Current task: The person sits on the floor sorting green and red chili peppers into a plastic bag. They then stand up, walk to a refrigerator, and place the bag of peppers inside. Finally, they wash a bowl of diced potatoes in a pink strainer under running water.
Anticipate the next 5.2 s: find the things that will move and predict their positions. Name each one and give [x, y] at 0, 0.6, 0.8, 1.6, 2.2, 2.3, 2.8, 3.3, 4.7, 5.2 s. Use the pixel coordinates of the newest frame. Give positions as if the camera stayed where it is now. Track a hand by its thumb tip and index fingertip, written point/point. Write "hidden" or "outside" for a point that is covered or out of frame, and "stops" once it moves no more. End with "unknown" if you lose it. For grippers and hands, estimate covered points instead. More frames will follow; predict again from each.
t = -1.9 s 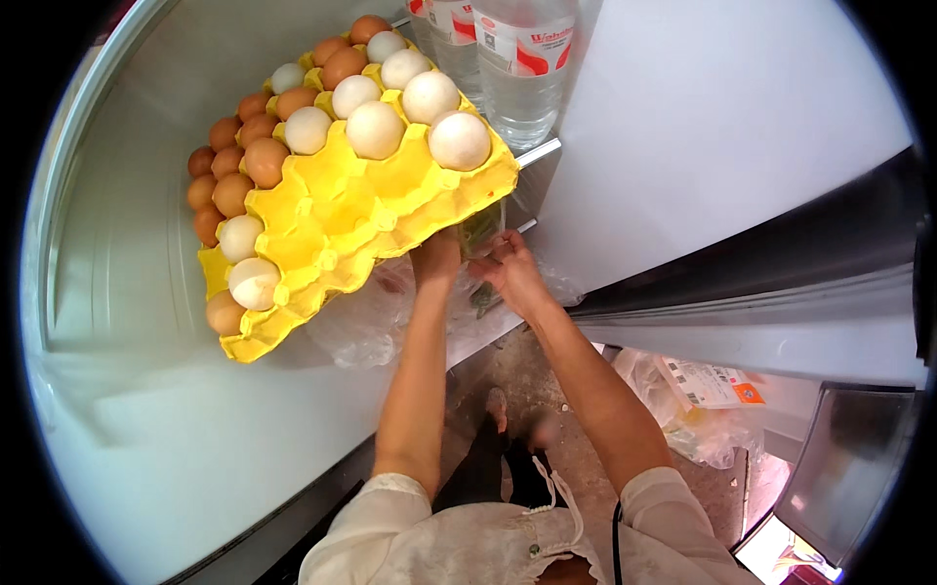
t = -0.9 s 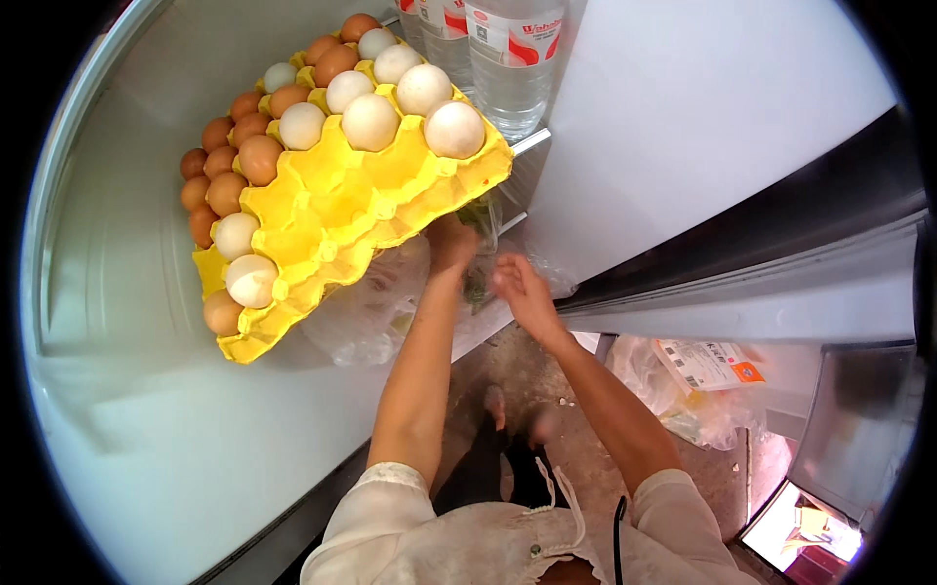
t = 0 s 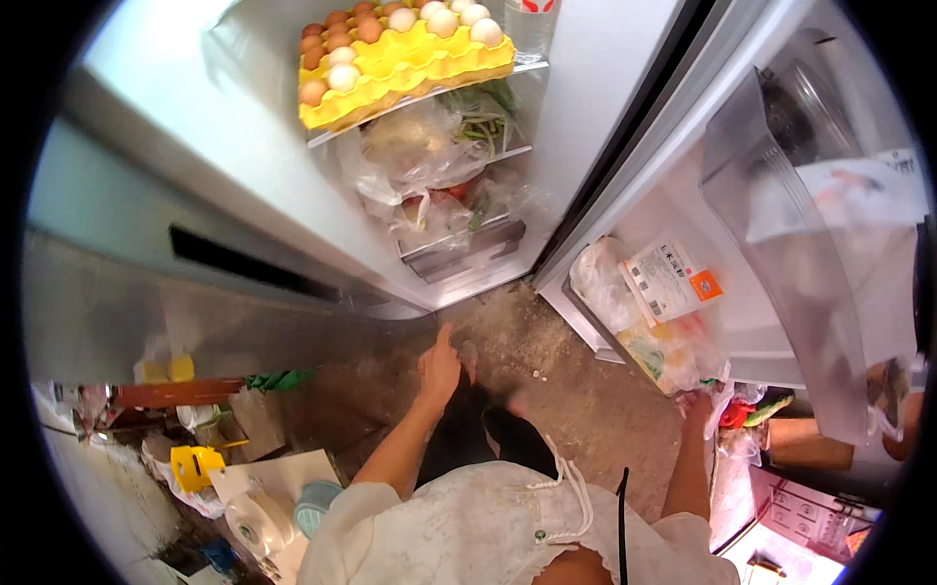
grey refrigerator door: [761, 256] [697, 253] [712, 250] outside [269, 561] stops
small yellow plastic chair: hidden outside outside [467, 584] [483, 568] stops
teal plastic basket: hidden [337, 528] [337, 528] [337, 528] [337, 528] [337, 528] [337, 528] [337, 528] [307, 508] [325, 539]
left hand: [450, 347]/[449, 327] [471, 475]/[456, 453] [443, 525]/[432, 513] [432, 584]/[442, 581] [412, 582]/[413, 580] [407, 582]/[408, 580] [368, 581]/[370, 578] [348, 579]/[350, 575] [326, 543]/[303, 540] [346, 561]/[349, 557]
right hand: [701, 391]/[694, 389] [737, 348]/[726, 345] [702, 345]/[686, 350] [419, 448]/[424, 446] [348, 509]/[352, 506] [323, 511]/[328, 508] [269, 508]/[283, 504] [262, 511]/[271, 506] [297, 450]/[304, 449] [305, 505]/[308, 488]

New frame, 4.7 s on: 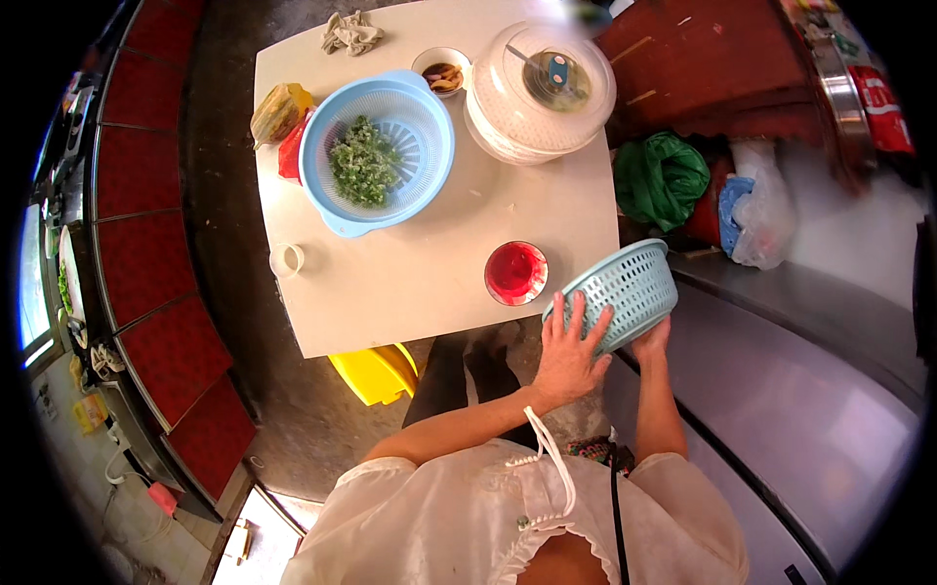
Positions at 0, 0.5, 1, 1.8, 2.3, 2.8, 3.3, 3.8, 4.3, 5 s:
teal plastic basket: [615, 297] [529, 262] [543, 246] [547, 236] [547, 236] [547, 236] [547, 236] [547, 236] [547, 236] hidden
small white bowl: [441, 73] [441, 73] [441, 73] [441, 73] [444, 69] [386, 101] [432, 454] [417, 543] outside outside
left hand: [602, 357]/[605, 310] [495, 298]/[474, 275] [523, 289]/[492, 270] [414, 67]/[402, 67] [416, 60]/[413, 58] [349, 116]/[351, 107] [413, 462]/[404, 453] [416, 546]/[410, 540] [416, 583]/[413, 579] outside
right hand: [665, 301]/[647, 286] [595, 264]/[594, 252] [586, 257]/[606, 231] [560, 278]/[574, 247] [563, 285]/[568, 259] [562, 286]/[560, 262] [497, 384]/[482, 377] [438, 519]/[424, 509] [405, 581]/[391, 566] outside

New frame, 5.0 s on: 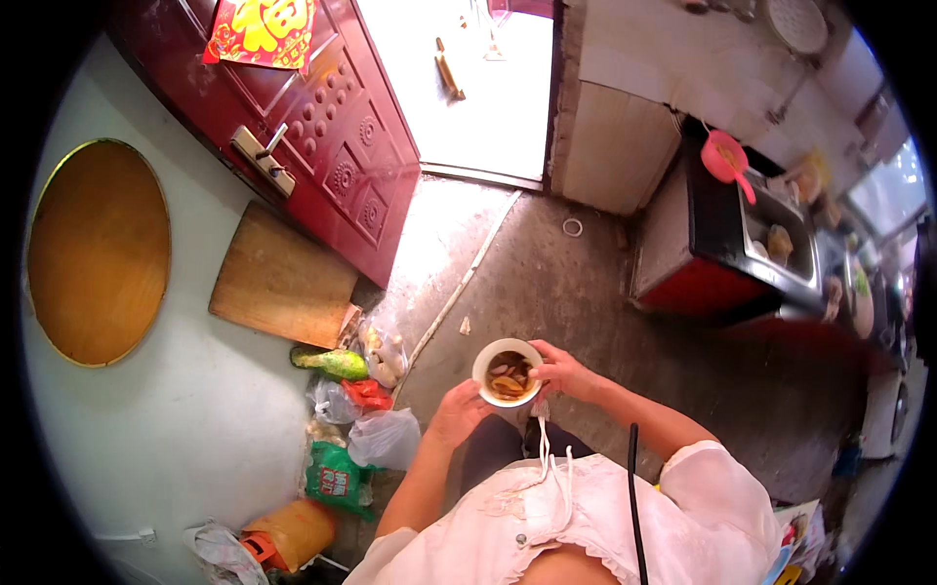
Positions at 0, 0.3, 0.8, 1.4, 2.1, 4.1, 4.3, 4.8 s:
small white bowl: [508, 371] [429, 272] [411, 136] [457, 52] [514, 32] [563, 39] [543, 45] [567, 40]
left hand: [474, 386]/[492, 380] [402, 281]/[419, 275] [391, 139]/[401, 141] [443, 50]/[445, 55] [501, 26]/[503, 31] [564, 30]/[567, 37] [548, 35]/[549, 42] [564, 31]/[564, 37]
right hand: [531, 374]/[521, 355] [461, 247]/[455, 253] [472, 169]/[473, 177] [502, 81]/[501, 86] [540, 72]/[540, 77] [535, 75]/[535, 81] [500, 87]/[499, 91] [501, 96]/[502, 101]

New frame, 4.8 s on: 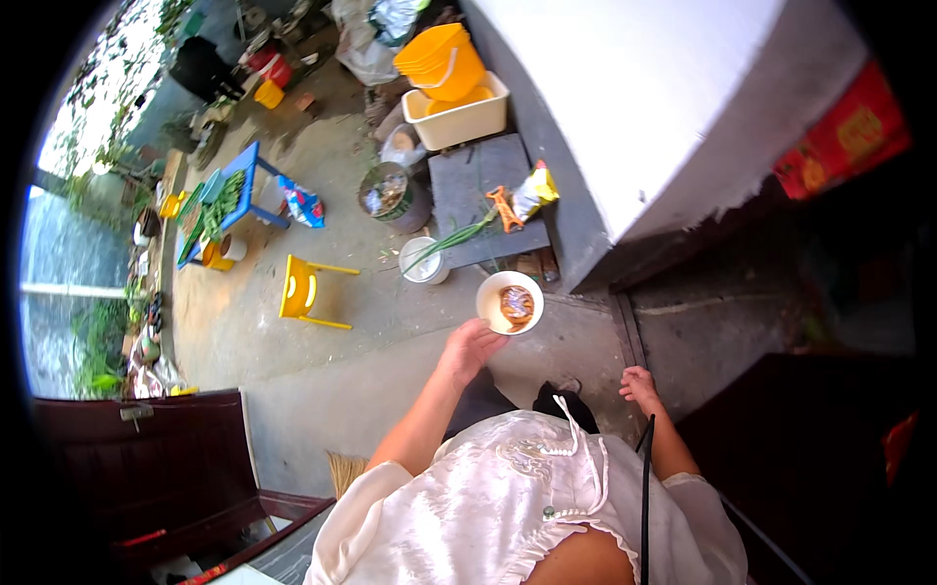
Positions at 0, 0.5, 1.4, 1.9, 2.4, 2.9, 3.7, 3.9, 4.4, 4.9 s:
small white bowl: [509, 303] [303, 193] [311, 162] [469, 253] [591, 352] [387, 236] [321, 227] [392, 251] [649, 349] [746, 320]
left hand: [482, 321]/[490, 318] [325, 211]/[310, 214] [312, 185]/[318, 186] [451, 271]/[458, 256] [560, 358]/[559, 332] [399, 263]/[395, 249] [334, 251]/[341, 252] [391, 273]/[398, 273] [606, 332]/[607, 330] [710, 302]/[704, 311]
right hand: [624, 373]/[622, 371] [533, 329]/[536, 326] [508, 332]/[511, 329] [565, 388]/[566, 385] [582, 354]/[592, 338] [420, 266]/[417, 261] [502, 326]/[505, 321] [547, 383]/[552, 381] [594, 454]/[595, 450] [631, 461]/[629, 460]

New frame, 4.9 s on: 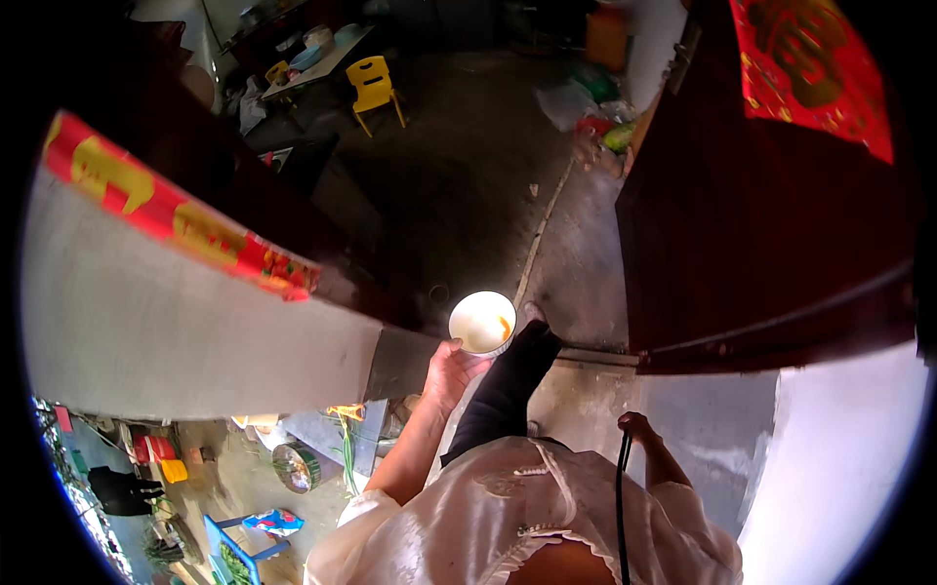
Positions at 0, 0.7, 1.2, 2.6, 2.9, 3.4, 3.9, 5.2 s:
small white bowl: [482, 323] [459, 159] [377, 129] [265, 189] [258, 183] [253, 178] stops
left hand: [457, 341]/[473, 339] [467, 193]/[454, 189] [382, 146]/[387, 150] [279, 194]/[276, 210] [263, 198]/[269, 203] [239, 212]/[239, 211] [249, 206]/[254, 216] [276, 176]/[281, 172]
right hand: [618, 423]/[618, 422] [596, 219]/[593, 220] [533, 152]/[537, 151] [262, 151]/[261, 157] [246, 185]/[247, 193] [232, 214]/[234, 222] [236, 210]/[241, 207] [242, 198]/[237, 209]

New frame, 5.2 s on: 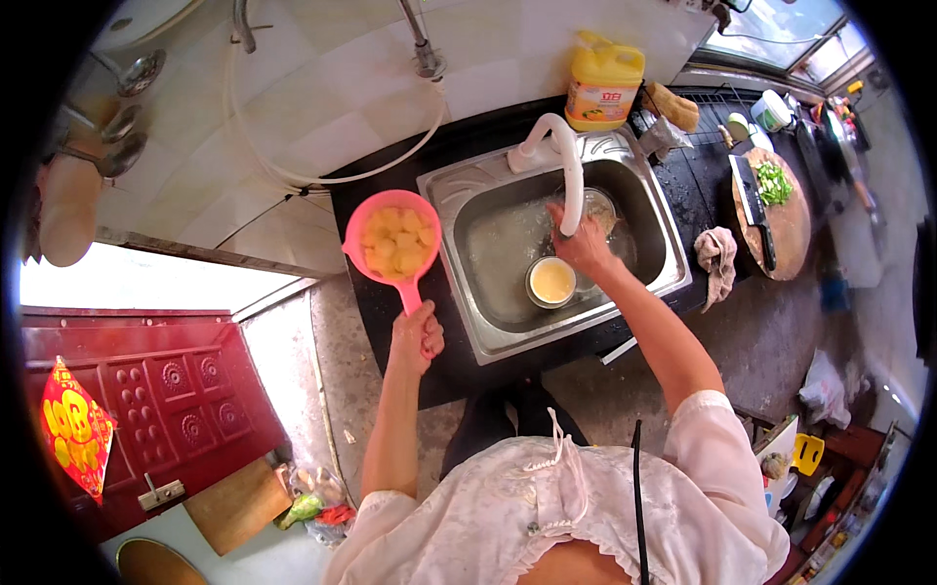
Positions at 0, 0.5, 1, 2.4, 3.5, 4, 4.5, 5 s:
pink scoop with diced potatoes: [392, 238] [493, 271] [529, 271] [486, 251] [529, 254] [547, 243] stops
left hand: [430, 303]/[424, 315] [505, 356]/[494, 367] [536, 351]/[523, 364] [488, 344]/[482, 346] [531, 322]/[521, 331] [551, 314]/[540, 318] [554, 323]/[541, 324] [548, 321]/[534, 325]
right hand: [561, 236]/[556, 214] [477, 273]/[476, 241] [528, 278]/[518, 245] [470, 263]/[466, 244] [576, 178]/[572, 173] [558, 222]/[547, 220] [537, 256]/[529, 236] [584, 240]/[570, 232]

